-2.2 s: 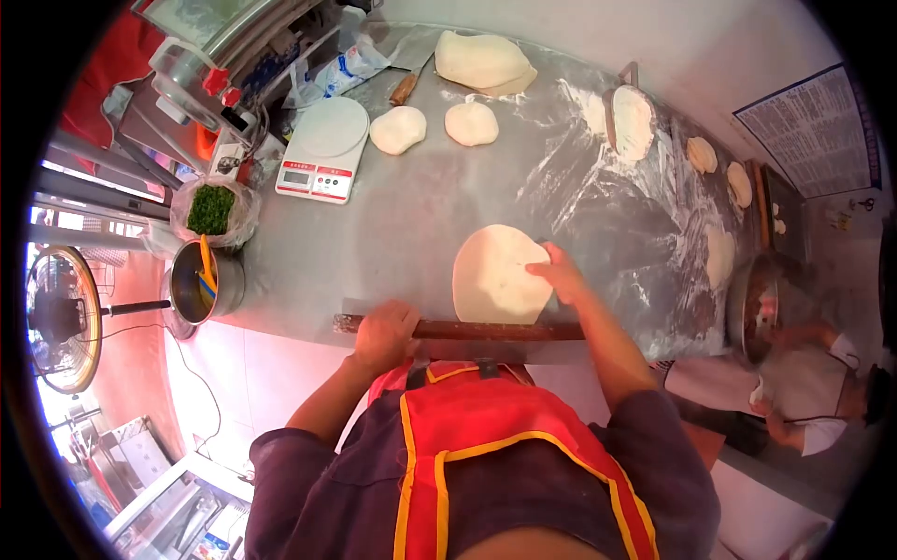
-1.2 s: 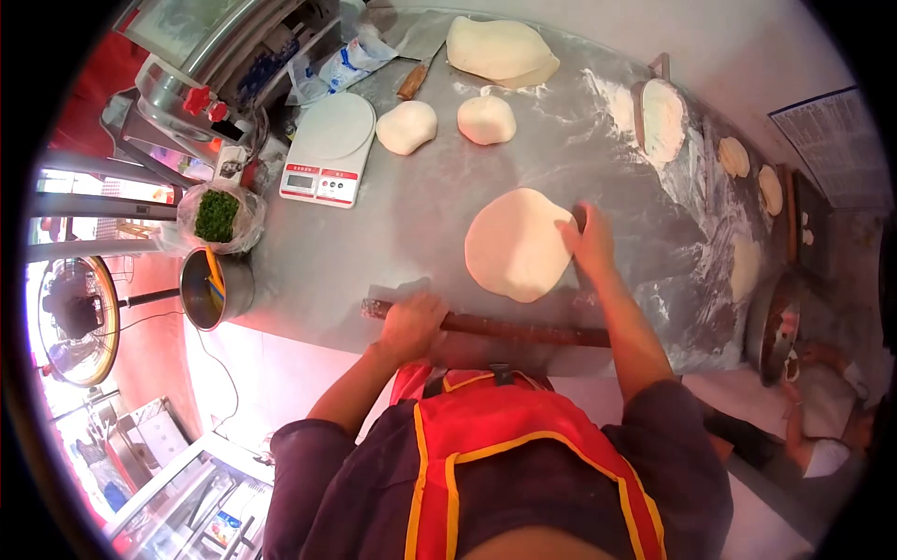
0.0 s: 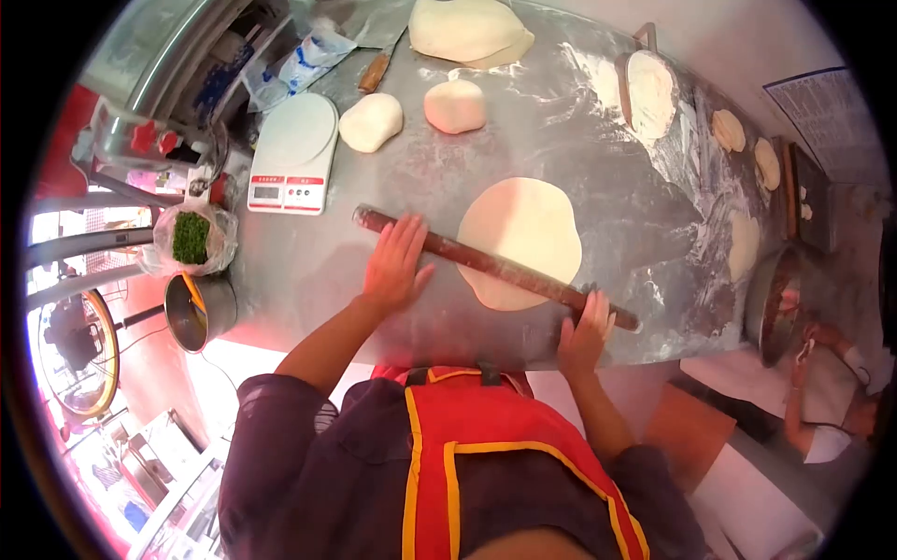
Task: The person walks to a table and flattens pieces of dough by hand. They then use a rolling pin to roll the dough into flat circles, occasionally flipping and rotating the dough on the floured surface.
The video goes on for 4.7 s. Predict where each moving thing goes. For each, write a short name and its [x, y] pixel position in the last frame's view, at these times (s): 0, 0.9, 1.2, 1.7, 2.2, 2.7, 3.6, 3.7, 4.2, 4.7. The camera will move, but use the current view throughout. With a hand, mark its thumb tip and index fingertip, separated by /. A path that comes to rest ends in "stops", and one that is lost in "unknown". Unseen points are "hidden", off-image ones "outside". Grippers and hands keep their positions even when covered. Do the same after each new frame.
long wooden rolling pin: [498, 266] [498, 259] [533, 179] [523, 207] [619, 206] [632, 191] [632, 191] [635, 200] [518, 286] [507, 215]
flat round dough sheet: [520, 244] [520, 244] [520, 244] [520, 244] [523, 247] [519, 248] [518, 259] [500, 269] [480, 255] [480, 255]
left hand: [434, 256]/[426, 214] [437, 246]/[423, 204] [488, 95]/[478, 59] [455, 169]/[443, 134] [472, 255]/[457, 241] [491, 281]/[492, 277] [470, 252]/[464, 247] [450, 262]/[449, 254] [382, 247]/[365, 218] [433, 145]/[418, 111]
right hand: [575, 314]/[594, 291] [575, 294]/[598, 271] [630, 166]/[648, 147] [584, 255]/[597, 223] [632, 279]/[647, 270] [538, 205]/[546, 190] [586, 259]/[594, 256] [622, 248]/[640, 240] [570, 320]/[579, 298] [601, 201]/[621, 180]

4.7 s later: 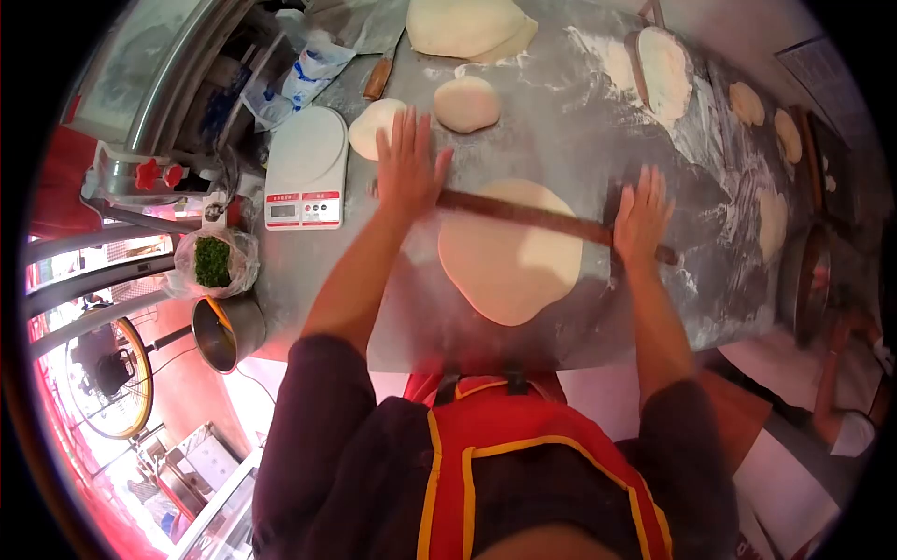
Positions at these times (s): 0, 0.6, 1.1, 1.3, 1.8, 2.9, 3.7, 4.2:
long wooden rolling pin: [530, 216] [504, 269] [508, 290] [506, 307] [488, 321] [499, 312] [387, 284] [381, 281]
flat round dough sheet: [510, 252] [510, 252] [510, 252] [510, 252] [510, 252] [510, 252] [503, 248] [420, 337]
left hand: [446, 147]/[426, 114] [428, 214]/[411, 174] [413, 283]/[395, 252] [429, 349]/[415, 333] [474, 411]/[458, 412] [471, 414]/[456, 417] [393, 401]/[384, 410] [466, 317]/[452, 295]
right hand: [626, 190]/[645, 167] [600, 260]/[618, 232] [587, 320]/[590, 297] [591, 289]/[582, 271] [464, 272]/[441, 249] [455, 288]/[425, 268] [548, 226]/[558, 210] [451, 389]/[439, 372]

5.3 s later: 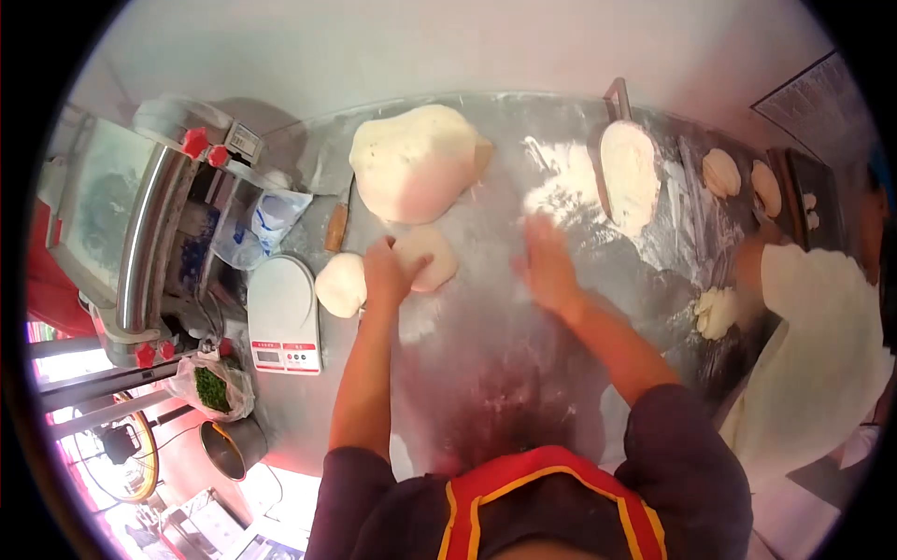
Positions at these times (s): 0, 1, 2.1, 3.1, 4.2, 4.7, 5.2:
long wooden rolling pin: [365, 403] [365, 403] [377, 417] [484, 315] [488, 391] [488, 438] [492, 380]
speckled piece of dough: [425, 259] [508, 370] [549, 391] [492, 366] [485, 416] [462, 450] [492, 440]
left hand: [427, 259]/[399, 246] [517, 374]/[510, 342] [385, 474]/[370, 469] [413, 295]/[381, 267] [431, 445]/[433, 431] [446, 491]/[444, 480] [448, 392]/[424, 364]
right hand: [517, 260]/[532, 222] [504, 377]/[514, 345] [538, 404]/[549, 380] [575, 270]/[587, 239] [509, 366]/[517, 329] [475, 381]/[479, 370] [584, 364]/[593, 338]

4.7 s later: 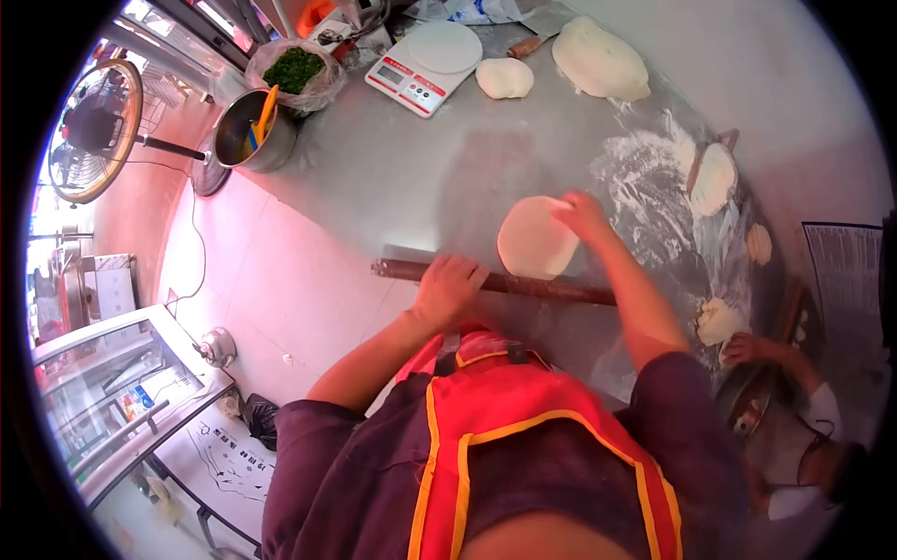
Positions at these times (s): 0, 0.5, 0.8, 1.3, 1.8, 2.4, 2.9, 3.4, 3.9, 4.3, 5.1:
long wooden rolling pin: [512, 284] [548, 234] [571, 204] [561, 213] [528, 253] [505, 277] [550, 203] [529, 258] [506, 305] [487, 249] [457, 146]
speckled piece of dough: [538, 238] [599, 221] [599, 221] [599, 221] [571, 240] [541, 246] [555, 247] [555, 247] [555, 247] [555, 247] [537, 239]
left hand: [473, 287]/[482, 272] [540, 196]/[541, 160] [575, 144]/[570, 109] [541, 167]/[537, 132] [478, 239]/[487, 228] [460, 274]/[468, 255] [548, 146]/[546, 110] [491, 225]/[493, 186] [449, 292]/[458, 268] [414, 292]/[410, 267] [508, 230]/[515, 227]
right hand: [556, 211]/[561, 207] [635, 261]/[651, 246] [654, 224]/[672, 211] [637, 240]/[656, 225] [597, 216]/[610, 211] [572, 235]/[583, 240] [650, 211]/[666, 194] [612, 297]/[630, 278] [588, 342]/[601, 320] [547, 188]/[558, 162] [554, 252]/[556, 249]

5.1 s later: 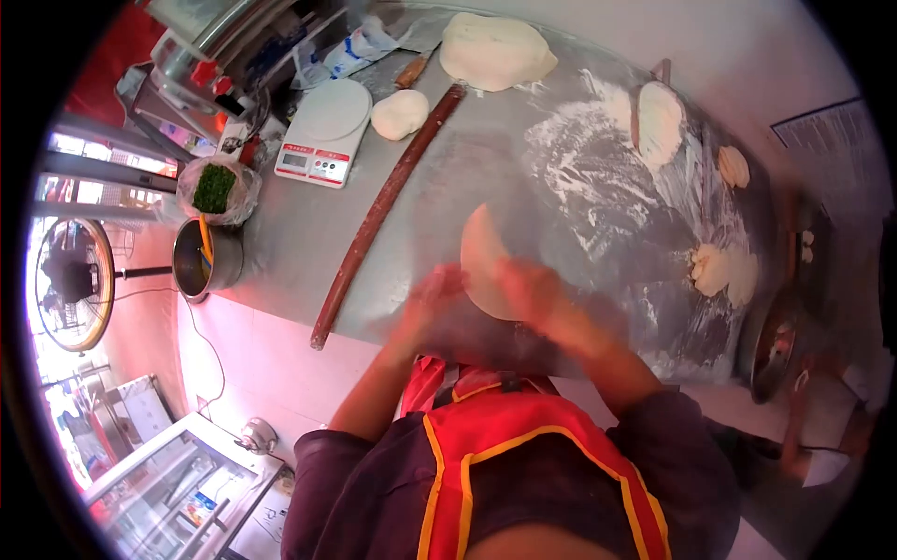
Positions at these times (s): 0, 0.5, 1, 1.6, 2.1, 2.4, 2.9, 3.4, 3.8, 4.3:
long wooden rolling pin: [378, 210] [378, 210] [378, 210] [380, 211] [451, 296] [403, 258] [385, 242] [445, 286] [494, 317] [520, 238]
speckled piece of dough: [488, 263] [593, 222] [587, 223] [493, 231] [491, 212] stops
left hand: [447, 273]/[456, 265] [581, 206]/[556, 179] [567, 236]/[551, 228] [364, 271]/[346, 260] [407, 351]/[394, 330] [356, 324]/[343, 295] [332, 309]/[320, 286] [396, 359]/[384, 335] [444, 379]/[434, 370] [473, 198]/[456, 164]
right hand: [496, 282]/[498, 276] [641, 248]/[644, 242] [619, 242]/[630, 238] [493, 251]/[501, 214] [491, 237]/[482, 208] [408, 178]/[397, 149] [395, 171]/[383, 139] [446, 214]/[434, 180] [560, 277]/[549, 249] [604, 264]/[621, 241]

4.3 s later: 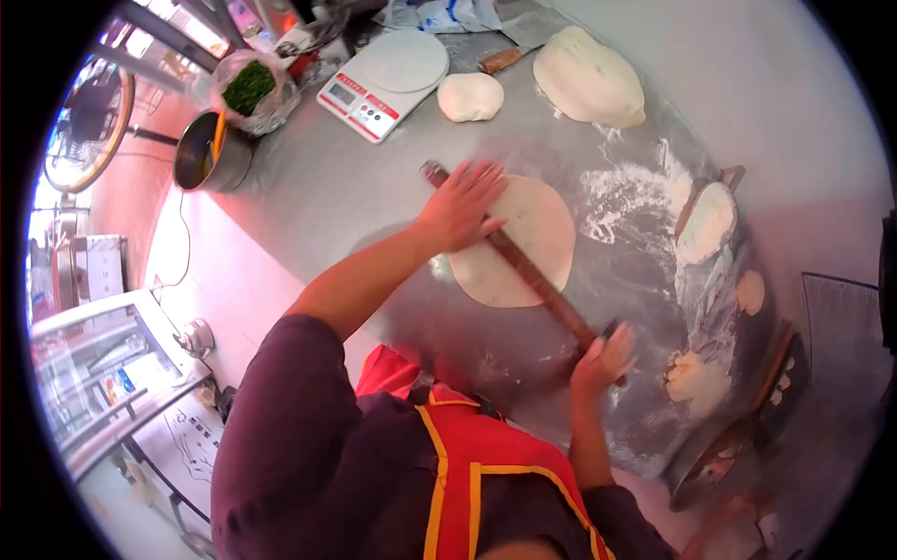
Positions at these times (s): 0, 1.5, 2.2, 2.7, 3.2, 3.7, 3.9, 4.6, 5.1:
long wooden rolling pin: [530, 273] [560, 316] [474, 299] [417, 240] [476, 315] [415, 220] [387, 208] [611, 79] [611, 79]
speckled piece of dough: [513, 242] [513, 242] [513, 242] [513, 242] [513, 242] [518, 230] [513, 232] [539, 40] [601, 84]
left hand: [505, 219]/[504, 176] [616, 251]/[623, 213] [399, 359]/[387, 345] [342, 326]/[332, 309] [393, 378]/[380, 363] [345, 308]/[331, 295] [366, 264]/[358, 239] [592, 21]/[571, 2] [481, 89]/[475, 66]
right hand: [597, 334]/[623, 321] [539, 393]/[562, 384] [523, 284]/[533, 249] [431, 185]/[430, 148] [529, 259]/[537, 226] [566, 261]/[580, 256] [553, 248]/[561, 243] [606, 291]/[618, 277] [551, 196]/[575, 171]

